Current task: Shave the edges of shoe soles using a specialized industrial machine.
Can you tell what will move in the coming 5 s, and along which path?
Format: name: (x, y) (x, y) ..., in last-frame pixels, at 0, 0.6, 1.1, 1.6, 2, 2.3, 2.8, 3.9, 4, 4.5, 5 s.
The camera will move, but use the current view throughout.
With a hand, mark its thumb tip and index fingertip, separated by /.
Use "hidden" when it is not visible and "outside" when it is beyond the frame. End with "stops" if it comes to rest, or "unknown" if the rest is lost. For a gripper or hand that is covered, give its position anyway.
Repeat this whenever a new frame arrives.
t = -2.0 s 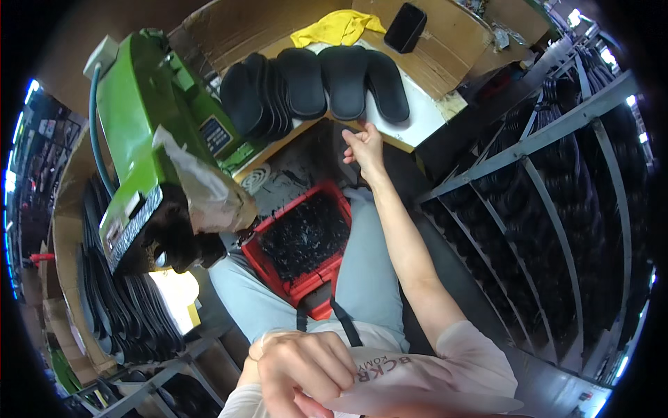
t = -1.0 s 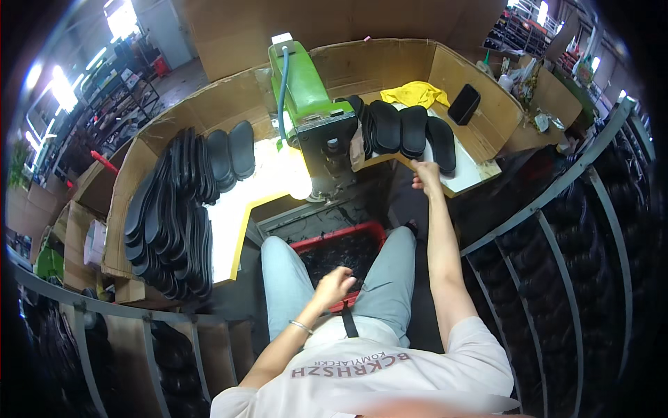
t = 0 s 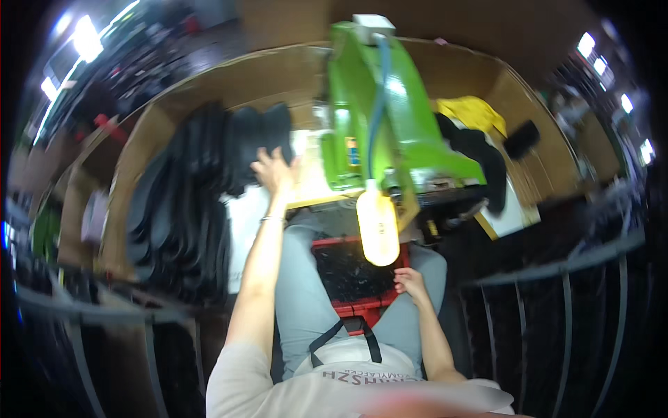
black shoe sole: (277, 132) (280, 227) (391, 296) (393, 296) (419, 287) (415, 271) (378, 272) (408, 295) (410, 292) (404, 264) (337, 281)
left hand: (294, 161)/(278, 151) (249, 245)/(249, 236) (378, 281)/(375, 266) (390, 274)/(384, 258) (387, 270)/(386, 259) (380, 268)/(381, 259) (332, 267)/(328, 255) (383, 274)/(380, 261) (384, 274)/(381, 262) (363, 265)/(360, 251) (292, 285)/(285, 280)
right hand: (396, 277)/(396, 272) (391, 286)/(384, 283) (397, 325)/(404, 308) (379, 346)/(381, 326) (441, 318)/(452, 296) (467, 274)/(477, 254) (437, 258)/(444, 241) (421, 337)/(425, 323) (434, 330)/(438, 315) (457, 237)/(458, 224) (390, 260)/(398, 238)

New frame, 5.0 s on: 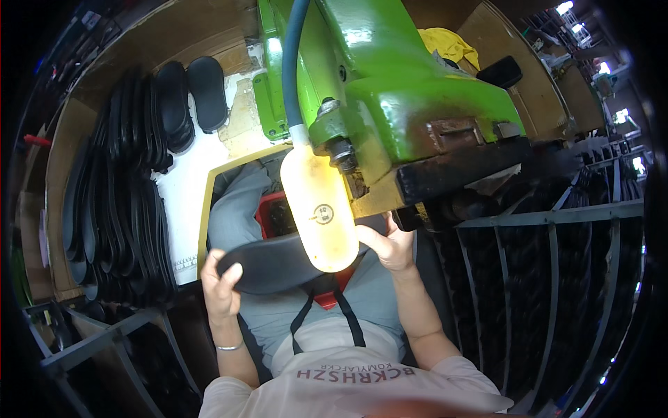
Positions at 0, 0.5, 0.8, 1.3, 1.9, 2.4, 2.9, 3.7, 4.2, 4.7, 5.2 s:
black shoe sole: (292, 259) (392, 255) (478, 84) (475, 114) hidden hidden hidden hidden hidden hidden hidden
black shoe sole: (208, 94) (208, 94) (208, 86) (224, 196) (370, 255) (396, 253) (376, 231) (335, 269) (382, 255) (377, 230) (293, 259)
left hand: (242, 266)/(234, 260) (302, 260)/(301, 256) (205, 118)/(192, 109) (229, 235)/(215, 221) (370, 226)/(361, 228) (350, 228)/(347, 223) (317, 231)/(314, 217) (337, 264)/(337, 246) (356, 236)/(349, 224) (317, 248)/(309, 227) (257, 274)/(249, 269)
right hand: (357, 228)/(365, 199) (434, 197)/(439, 182) (495, 120)/(507, 118) (367, 202)/(361, 196) (365, 295)/(367, 276) (428, 276)/(441, 252) (436, 200)/(445, 171) (354, 224)/(362, 202) (409, 293)/(409, 275) (437, 198)/(439, 179) (365, 232)/(362, 205)

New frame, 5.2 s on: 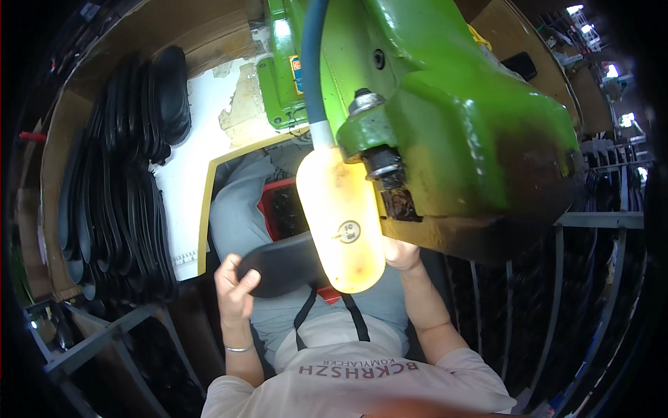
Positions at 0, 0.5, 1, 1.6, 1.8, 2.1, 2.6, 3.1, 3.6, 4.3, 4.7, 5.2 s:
black shoe sole: (301, 261) (368, 271) (505, 117) (475, 64) hidden hidden hidden hidden hidden hidden hidden hidden
black shoe sole: (170, 88) (170, 88) (168, 84) (341, 290) (376, 288) (377, 249) (412, 250) (360, 232) (421, 219) (312, 252) (352, 267) (385, 267)
left hand: (261, 272)/(252, 266) (314, 267)/(310, 259) (186, 101)/(170, 96) (289, 288)/(291, 270) (359, 279)/(362, 229) (381, 232)/(374, 221) (368, 241)/(365, 221) (310, 232)/(309, 219) (373, 223)/(374, 209) (262, 245)/(258, 232) (335, 279)/(332, 255) (363, 227)/(363, 220)
right hand: (376, 230)/(374, 202) (424, 205)/(434, 192) (502, 135)/(511, 137) (389, 259)/(384, 226) (387, 291)/(387, 268) (359, 290)/(362, 276) (448, 264)/(459, 242) (449, 199)/(451, 176) (497, 179)/(501, 156) (401, 210)/(412, 181) (364, 221)/(377, 191) (374, 305)/(376, 286)

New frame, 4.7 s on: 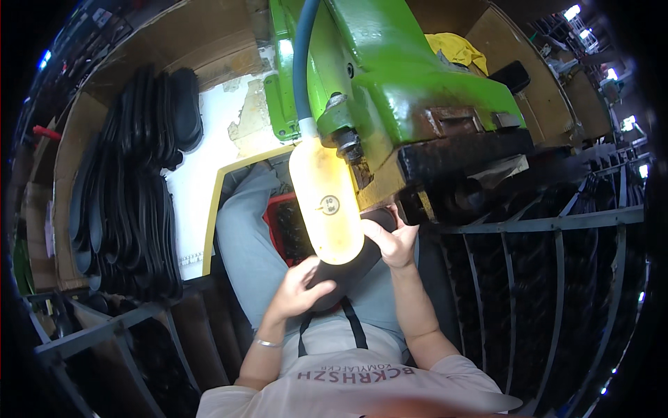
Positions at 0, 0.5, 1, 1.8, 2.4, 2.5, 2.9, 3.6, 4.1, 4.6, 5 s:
black shoe sole: (347, 265) (380, 268) (381, 241) (319, 267) (372, 232) (356, 236) (307, 250) (381, 247) (393, 242) (445, 219) (506, 132)
left hand: (333, 282)/(330, 259) (359, 231)/(359, 225) (335, 244)/(327, 224) (294, 287)/(284, 282) (327, 238)/(315, 227) (313, 240)/(303, 232) (260, 259)/(251, 258) (354, 249)/(345, 233) (337, 227)/(334, 222) (207, 135)/(195, 126) (187, 134)/(177, 122)
right hand: (359, 224)/(371, 196) (372, 310)/(374, 292) (449, 226)/(455, 208) (349, 232)/(351, 204) (440, 196)/(442, 189) (431, 200)/(434, 192) (363, 224)/(368, 203) (445, 235)/(442, 222) (452, 250)/(446, 242) (466, 237)/(463, 225) (504, 151)/(507, 148)

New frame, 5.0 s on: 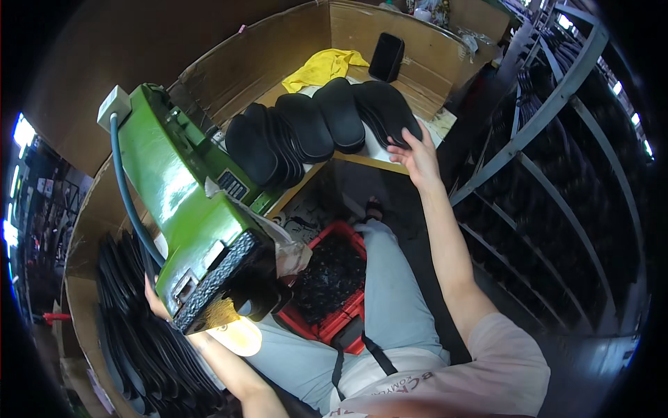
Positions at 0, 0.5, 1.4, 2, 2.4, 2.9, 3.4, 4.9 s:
black shoe sole: (388, 115) (342, 125) stops
black shoe sole: (149, 270) (334, 327) (363, 289) (307, 301) (282, 338) (330, 321) (353, 308) (300, 318)
left hand: (155, 287)/(143, 281) (305, 337)/(299, 329) (322, 297)/(315, 297) (273, 320)/(268, 310) (258, 358)/(253, 349) (317, 295)/(313, 287) (313, 305)/(308, 298) (263, 332)/(255, 322)
right hand: (404, 129)/(408, 121) (373, 322)/(350, 296) (425, 280)/(424, 257) (365, 218)/(354, 198) (317, 281)/(305, 252) (331, 294)/(335, 264) (395, 326)/(391, 307) (340, 262)/(333, 240)

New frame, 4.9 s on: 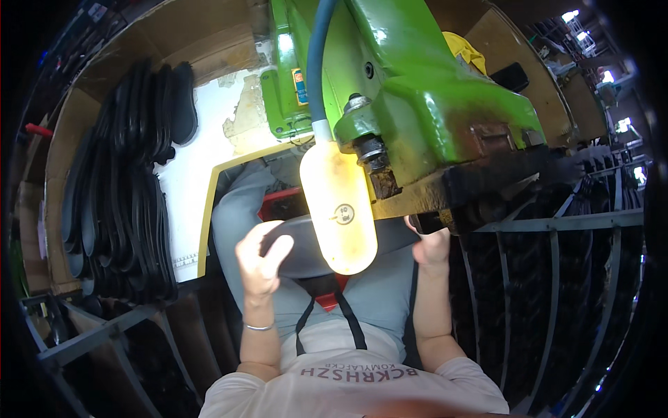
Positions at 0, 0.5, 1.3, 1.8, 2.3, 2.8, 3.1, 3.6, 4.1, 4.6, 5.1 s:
black shoe sole: (342, 247) (336, 274) (309, 268) (345, 276) (489, 103) (500, 123) (500, 123) hidden hidden hidden hidden
black shoe sole: (183, 102) (183, 102) (183, 102) (183, 102) (120, 109) (215, 268) (354, 276) (373, 263) (401, 239) (413, 232) (404, 233)
left hand: (287, 240)/(284, 225) (304, 292)/(297, 286) (296, 243)/(275, 250) (296, 249)/(294, 248) (199, 123)/(187, 119) (230, 253)/(213, 246) (328, 279)/(315, 250) (364, 227)/(360, 226) (342, 230)/(340, 215) (371, 235)/(370, 225) (354, 237)/(351, 222)
right hand: (410, 217)/(414, 194) (354, 233)/(358, 212) (353, 229)/(358, 206) (367, 236)/(371, 223) (510, 156)/(518, 150) (438, 195)/(443, 177) (377, 283)/(374, 250) (366, 306)/(367, 286) (453, 243)/(458, 220) (479, 221)/(485, 205) (471, 216)/(478, 198)

